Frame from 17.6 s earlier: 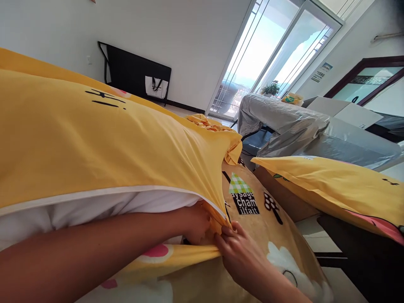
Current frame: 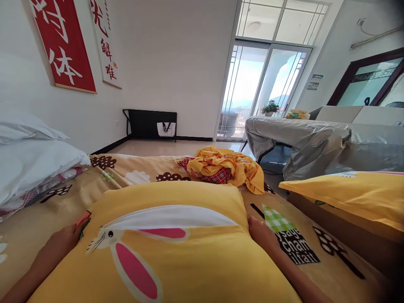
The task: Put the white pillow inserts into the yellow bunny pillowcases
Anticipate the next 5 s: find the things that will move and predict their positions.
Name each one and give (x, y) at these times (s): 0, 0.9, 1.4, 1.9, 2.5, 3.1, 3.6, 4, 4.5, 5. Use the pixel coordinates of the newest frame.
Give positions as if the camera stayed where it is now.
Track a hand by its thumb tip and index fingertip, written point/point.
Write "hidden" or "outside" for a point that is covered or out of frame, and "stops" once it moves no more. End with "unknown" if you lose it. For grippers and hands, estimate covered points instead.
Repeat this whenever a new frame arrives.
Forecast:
yellow bunny pillowcase: (170, 248) (175, 245) (171, 249) (171, 241) (171, 242) (164, 243) (143, 251) (147, 250) (148, 256) (131, 258)
white pillow insert: (174, 217) (177, 220) (171, 227) (174, 221) (168, 213) (163, 214) (122, 218) (114, 223) (153, 216) (153, 216)
right hand: (248, 219)/(247, 225) (190, 192)/(189, 190) (219, 193)/(218, 194) (234, 189)/(235, 185) (202, 219)/(186, 188) (211, 216)/(199, 190) (144, 236)/(159, 231) (125, 248)/(155, 237) (128, 249)/(151, 236) (113, 241)/(126, 236)

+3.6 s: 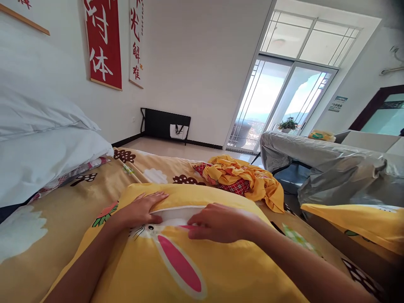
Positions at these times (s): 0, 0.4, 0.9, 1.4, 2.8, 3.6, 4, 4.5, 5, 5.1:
yellow bunny pillowcase: (180, 251) (183, 250) (187, 257) (177, 255) (180, 250) (181, 251) (181, 254) (191, 254) (205, 245) (204, 245)
white pillow insert: (177, 215) (171, 219) (216, 220) stops
left hand: (161, 218)/(167, 195) (150, 217)/(159, 199) (134, 229)/(139, 225) (143, 232)/(144, 234) (127, 226)/(133, 235) (127, 228)/(127, 233) (140, 235)/(144, 238) (157, 240)/(156, 251) (154, 223)/(158, 224) (154, 232)/(160, 230)
right hand: (189, 236)/(196, 234) (167, 244)/(187, 238) (168, 246)/(184, 237) (162, 236)/(169, 233) (141, 215)/(135, 217) (142, 223)/(141, 225) (148, 225)/(148, 226) (222, 252)/(223, 257) (243, 239)/(235, 236) (245, 241)/(239, 241)

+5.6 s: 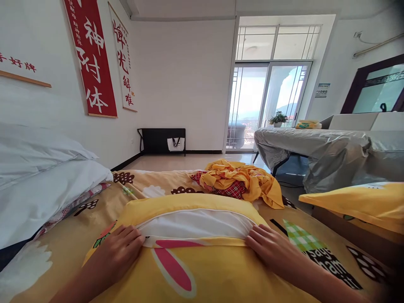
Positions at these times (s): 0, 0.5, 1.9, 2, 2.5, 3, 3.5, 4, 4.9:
yellow bunny pillowcase: (193, 251) (195, 251) (186, 253) (185, 255) (186, 256) (185, 255) (184, 254) (185, 255) (189, 258)
left hand: (139, 243)/(146, 246) (190, 255)/(201, 247) (172, 268)/(183, 254) (172, 268)/(182, 256) (137, 255)/(145, 249) (124, 263)/(137, 245) (124, 258)/(134, 248) (129, 231)/(134, 232) (120, 230)/(122, 230)
right hand: (251, 241)/(250, 249) (227, 256)/(215, 247) (195, 234)/(198, 237) (193, 237)/(195, 240) (153, 244)/(156, 243) (137, 236)/(137, 235) (136, 240)/(135, 236) (135, 231)/(136, 231) (151, 225)/(150, 224)

